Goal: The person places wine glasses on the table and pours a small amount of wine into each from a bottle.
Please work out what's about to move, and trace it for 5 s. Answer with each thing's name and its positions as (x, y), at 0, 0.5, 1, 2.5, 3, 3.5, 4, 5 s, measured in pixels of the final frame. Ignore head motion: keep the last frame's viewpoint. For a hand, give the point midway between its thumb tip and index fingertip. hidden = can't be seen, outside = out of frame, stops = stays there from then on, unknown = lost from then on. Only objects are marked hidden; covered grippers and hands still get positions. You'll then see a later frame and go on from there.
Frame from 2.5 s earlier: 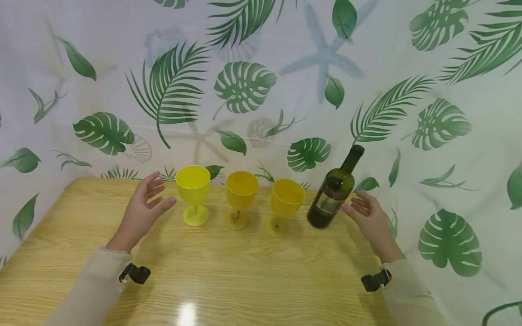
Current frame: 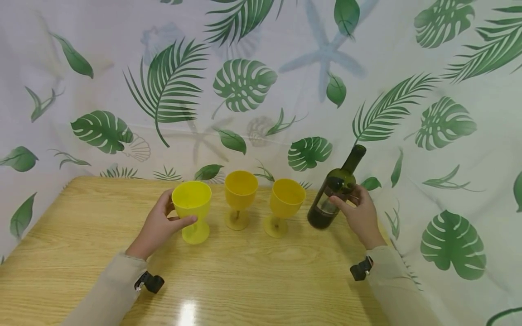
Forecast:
bright yellow plastic goblet: (193, 207) (196, 213) (198, 214) (201, 217) stops
dark green wine bottle: (335, 190) (335, 191) (335, 194) (314, 220) (305, 220) (302, 213) (303, 210) (304, 209)
left hand: (205, 198) (209, 205) (210, 205) (213, 205) stops
right hand: (341, 187) (341, 189) (342, 189) (320, 215) (311, 215) (308, 208) (307, 208) (304, 209)

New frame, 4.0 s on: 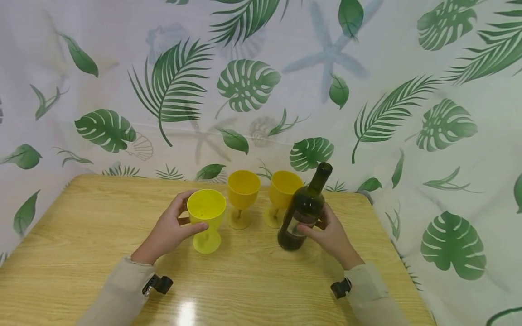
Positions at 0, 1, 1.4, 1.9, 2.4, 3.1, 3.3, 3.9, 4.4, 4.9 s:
bright yellow plastic goblet: (206, 216) (208, 215) (208, 215) (212, 217) (227, 222) stops
left hand: (217, 204) (217, 201) (217, 201) (223, 203) (238, 209) stops

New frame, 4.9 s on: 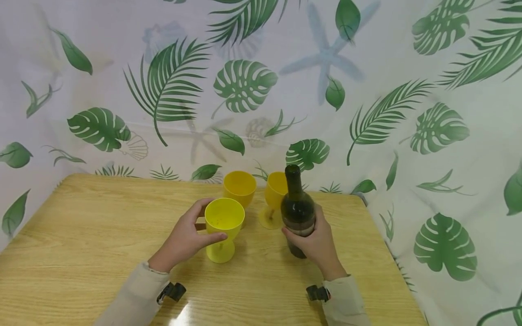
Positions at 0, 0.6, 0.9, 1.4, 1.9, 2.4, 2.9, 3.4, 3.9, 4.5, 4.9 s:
dark green wine bottle: (298, 213) (290, 216) (287, 217) (285, 218) (279, 221) (278, 221) (284, 218) (288, 222) stops
right hand: (298, 210) (292, 212) (290, 214) (289, 216) (285, 218) (284, 219) (290, 216) (295, 221) (295, 220) (297, 218) (299, 218)

